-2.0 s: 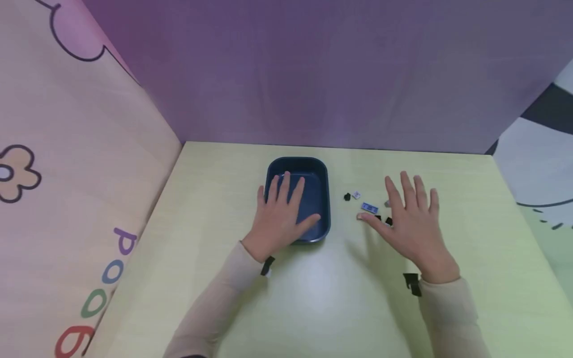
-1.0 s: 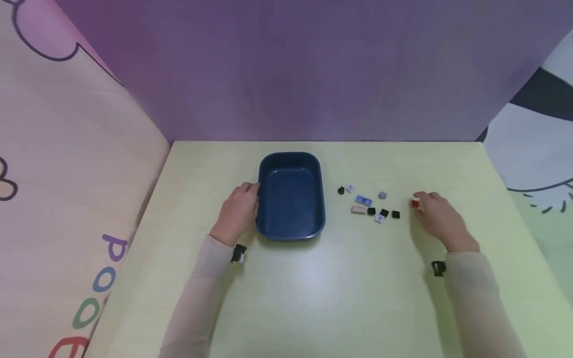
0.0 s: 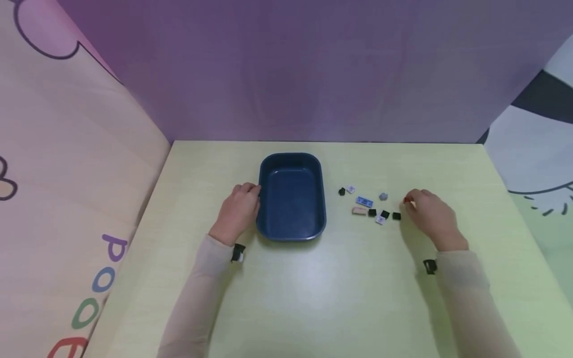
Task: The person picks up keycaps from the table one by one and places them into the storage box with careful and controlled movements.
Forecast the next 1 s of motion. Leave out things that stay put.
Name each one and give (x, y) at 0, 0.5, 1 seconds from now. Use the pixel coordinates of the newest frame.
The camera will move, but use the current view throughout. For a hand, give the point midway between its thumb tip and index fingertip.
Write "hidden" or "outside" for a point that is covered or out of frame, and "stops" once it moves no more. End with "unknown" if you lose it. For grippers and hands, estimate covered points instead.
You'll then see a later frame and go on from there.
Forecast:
red keycap: (406, 200) (356, 191) (318, 199)
right hand: (407, 203) (358, 194) (321, 200)

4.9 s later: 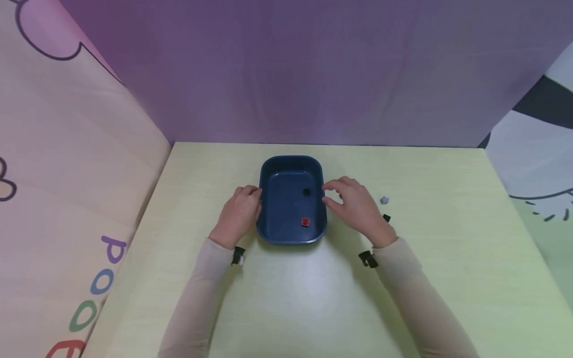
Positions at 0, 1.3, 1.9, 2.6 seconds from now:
long pink keycap: hidden (359, 214) (357, 206) (322, 197)
right hand: (325, 194) (368, 216) (365, 208) (331, 199)

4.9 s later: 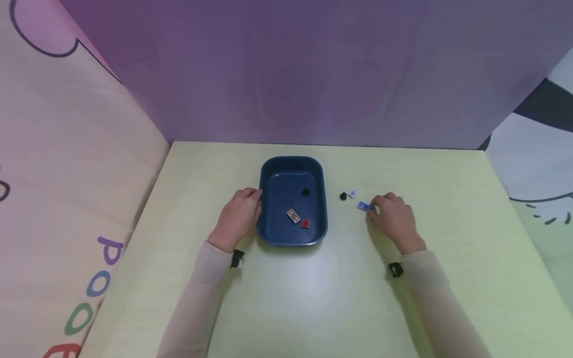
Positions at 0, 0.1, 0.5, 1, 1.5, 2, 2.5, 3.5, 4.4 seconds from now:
long blue keycap: (365, 207) (365, 207) (365, 206) (347, 194) (313, 200) (311, 209) (302, 214) stops
gray keycap: hidden hidden hidden hidden (385, 202) (385, 202) (385, 201) (386, 201) (346, 194)
right hand: (372, 210) (372, 210) (372, 210) (354, 198) (321, 203) (320, 205) (356, 199) (389, 202) (348, 194)

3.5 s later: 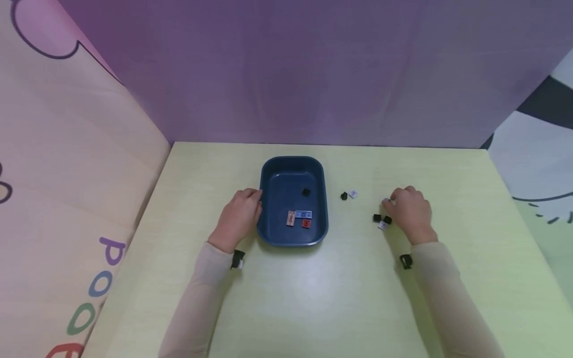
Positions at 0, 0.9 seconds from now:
gray keycap: (387, 201) (346, 194)
right hand: (390, 202) (349, 194)

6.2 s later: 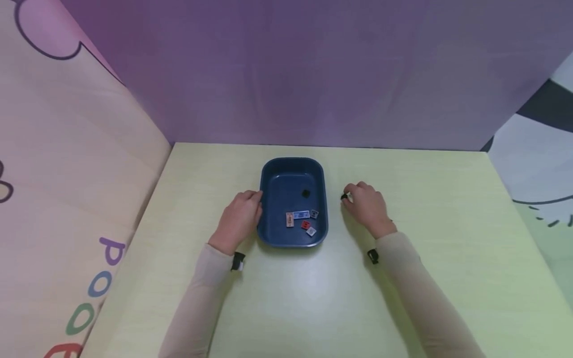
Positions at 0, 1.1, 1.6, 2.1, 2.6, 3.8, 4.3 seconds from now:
black keycap: (344, 197) (323, 202) (310, 202) stops
black keycap: (387, 222) (387, 222) (387, 222) (387, 222) (387, 221) (346, 201) (322, 208)
right hand: (346, 196) (322, 202) (349, 204) (393, 217) (395, 223) (352, 202) (326, 210)

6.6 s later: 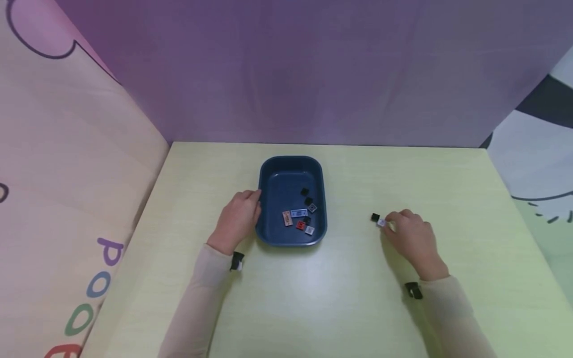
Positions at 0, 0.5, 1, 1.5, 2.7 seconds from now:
white and purple keycap: (381, 222) (356, 207) (321, 207) (309, 223) (309, 223)
right hand: (385, 224) (360, 209) (326, 209) (347, 207) (381, 219)

